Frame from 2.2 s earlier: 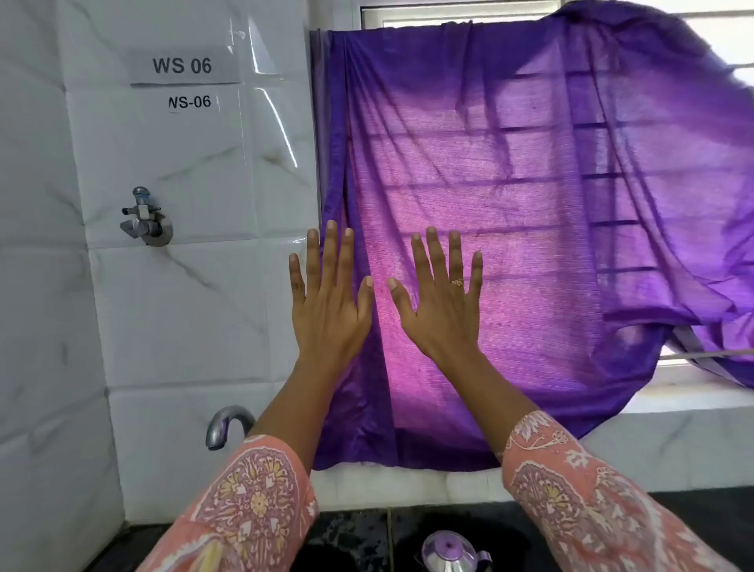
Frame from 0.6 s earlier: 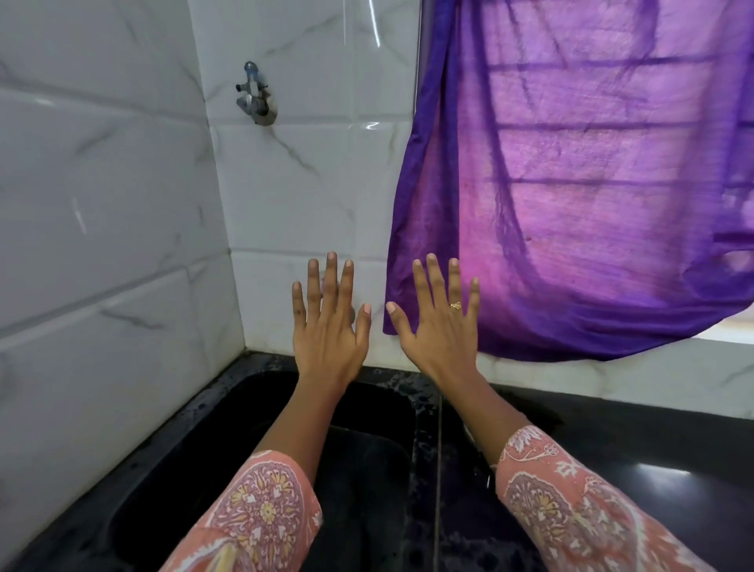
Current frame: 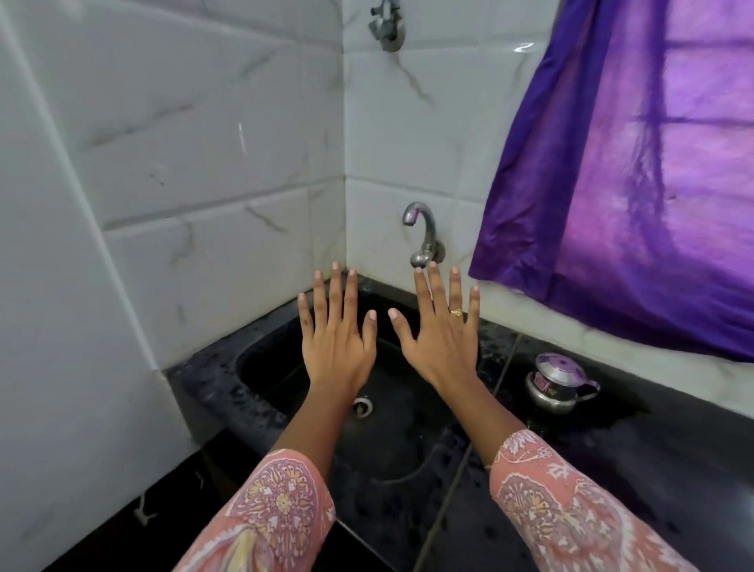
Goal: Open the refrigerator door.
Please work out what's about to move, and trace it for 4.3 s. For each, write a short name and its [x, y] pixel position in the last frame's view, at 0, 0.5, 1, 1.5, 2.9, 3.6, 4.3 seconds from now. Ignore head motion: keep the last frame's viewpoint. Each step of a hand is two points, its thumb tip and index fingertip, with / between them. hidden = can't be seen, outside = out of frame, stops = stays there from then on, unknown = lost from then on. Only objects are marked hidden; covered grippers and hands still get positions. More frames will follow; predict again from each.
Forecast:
left hand: [368, 309]/[345, 269] [264, 381]/[232, 344] [132, 499]/[84, 464] outside unknown
right hand: [395, 309]/[424, 267] [296, 376]/[322, 325] [169, 484]/[200, 417] outside/[51, 554] unknown

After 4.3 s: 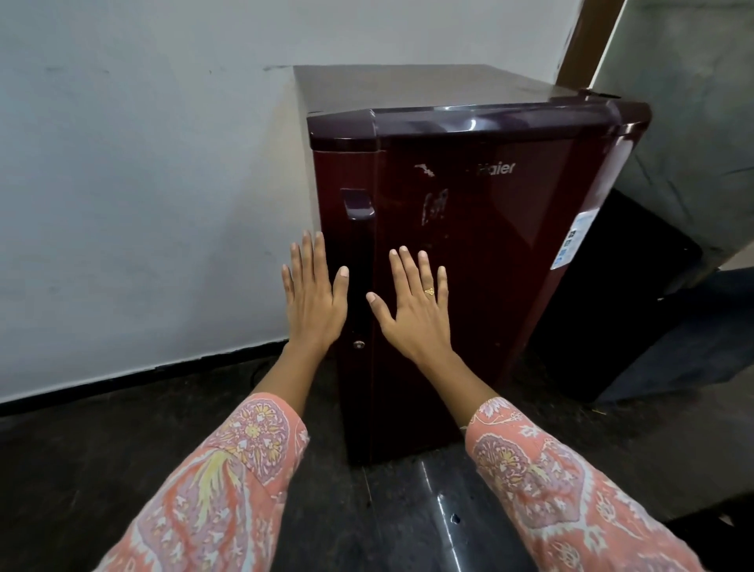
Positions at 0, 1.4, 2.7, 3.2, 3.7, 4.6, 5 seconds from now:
maroon refrigerator door: [454, 259] [457, 254] [479, 308] [513, 324] [578, 332] [599, 312] [595, 310]
left hand: [341, 266]/[313, 232] [341, 208]/[323, 207] [547, 392]/[459, 363] [730, 500]/[606, 429] outside outside outside
right hand: [370, 291]/[395, 247] [342, 269]/[347, 277] [552, 399]/[573, 413] [699, 477]/[718, 445] outside outside outside

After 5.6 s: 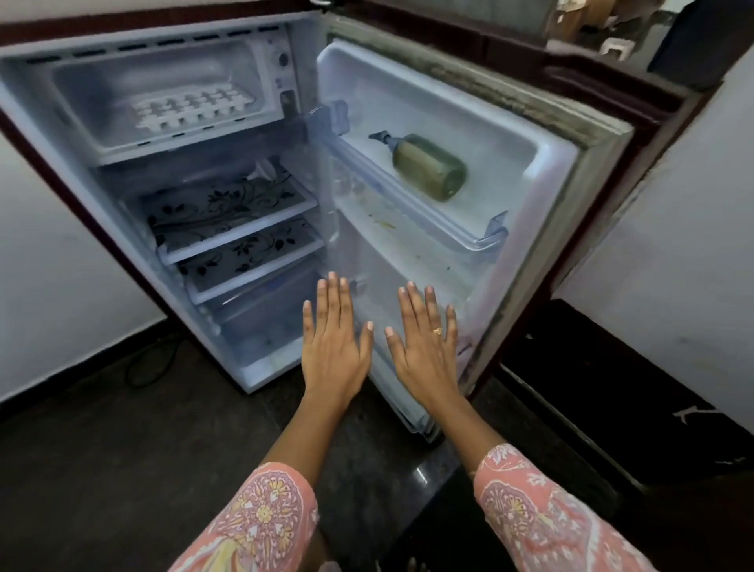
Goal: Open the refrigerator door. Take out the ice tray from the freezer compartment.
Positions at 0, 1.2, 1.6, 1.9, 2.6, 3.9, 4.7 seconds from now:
white ice tray: [192, 109] [192, 109] [192, 109] [192, 109] [189, 105] [220, 223] [321, 337]
left hand: [363, 320]/[334, 278] [194, 218]/[158, 190] [175, 145]/[137, 120] [167, 117]/[117, 104] [154, 119]/[120, 110] [169, 248]/[151, 223] [262, 389]/[254, 316]
right hand: [389, 327]/[404, 287] [205, 197]/[222, 170] [214, 121]/[227, 100] [223, 99]/[237, 80] [241, 100]/[250, 90] [286, 226]/[291, 205] [373, 335]/[399, 314]

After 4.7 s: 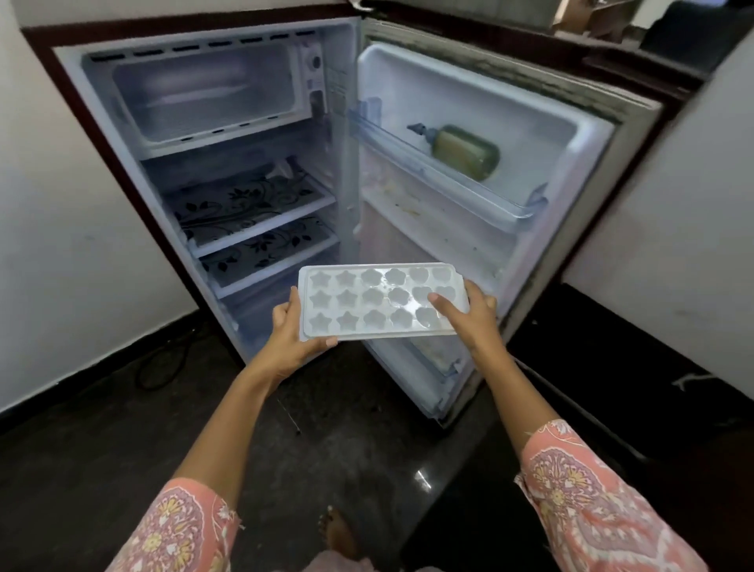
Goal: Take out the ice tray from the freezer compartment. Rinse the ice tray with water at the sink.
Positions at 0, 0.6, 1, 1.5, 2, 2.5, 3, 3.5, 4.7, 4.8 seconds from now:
white ice tray: [381, 301] [557, 379] [720, 425] outside outside outside outside outside outside outside
left hand: [343, 339]/[318, 284] [503, 412]/[483, 329] [650, 438]/[637, 353] outside outside outside outside outside outside outside
right hand: [429, 295]/[446, 280] [595, 418]/[628, 396] [746, 473]/outside outside outside outside outside outside unknown

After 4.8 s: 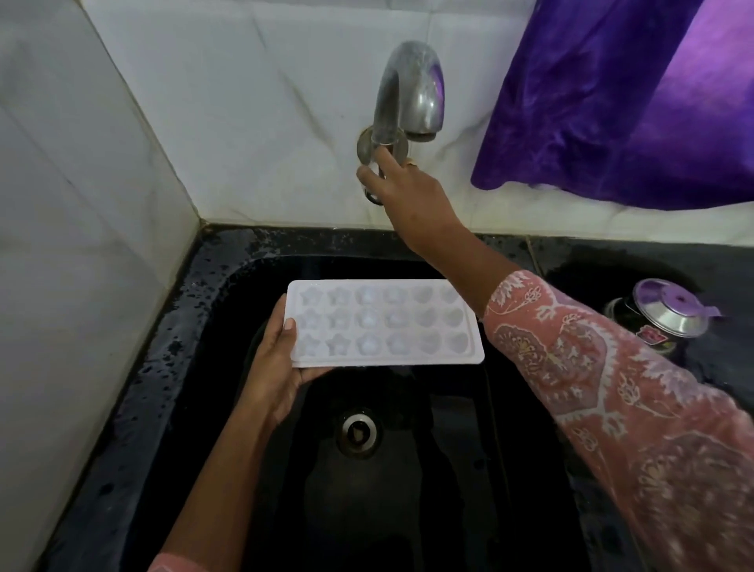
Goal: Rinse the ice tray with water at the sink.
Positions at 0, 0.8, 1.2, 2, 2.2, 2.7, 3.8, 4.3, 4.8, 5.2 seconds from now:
white ice tray: [383, 323] [372, 312] [406, 313] [417, 304] [400, 294] [411, 302] [386, 323] [406, 305] [370, 307] [349, 310]
left hand: [294, 316]/[293, 292] [298, 309]/[296, 284] [321, 313]/[337, 301] [329, 307]/[347, 295] [314, 302]/[330, 285] [322, 306]/[341, 295] [315, 309]/[332, 307] [323, 297]/[340, 298] [297, 304]/[313, 303] [266, 314]/[287, 312]
right hand: [399, 199]/[371, 168] [423, 290]/[427, 255] [357, 331]/[365, 284] [343, 356]/[338, 309] [400, 334]/[403, 286] [327, 343]/[330, 295] [431, 244]/[428, 237] [316, 342]/[319, 296] [413, 279]/[431, 240] [397, 270]/[407, 240]

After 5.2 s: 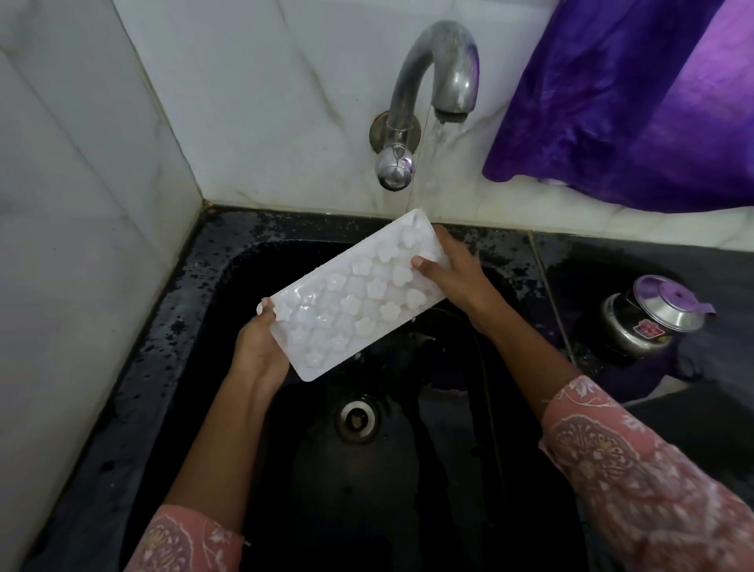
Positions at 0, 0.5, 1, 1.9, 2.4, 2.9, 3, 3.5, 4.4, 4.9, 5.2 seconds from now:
white ice tray: [357, 295] [332, 308] [339, 321] [402, 318] [452, 311] [453, 282] [446, 276] [408, 269] [334, 278] [380, 291] [408, 301]
left hand: [273, 296]/[296, 294] [246, 326]/[278, 329] [253, 346]/[264, 319] [322, 340]/[326, 302] [375, 338]/[370, 296] [378, 306]/[371, 269] [374, 301]/[366, 263] [332, 290]/[326, 258] [253, 301]/[254, 273] [302, 315]/[301, 285] [335, 314]/[328, 291]
right hand: [408, 257]/[417, 227] [413, 295]/[400, 259] [432, 315]/[415, 289] [496, 317]/[492, 296] [542, 307]/[539, 287] [541, 276]/[538, 260] [535, 266]/[530, 253] [491, 269]/[489, 247] [420, 288]/[414, 254] [474, 298]/[467, 266] [500, 305]/[496, 277]

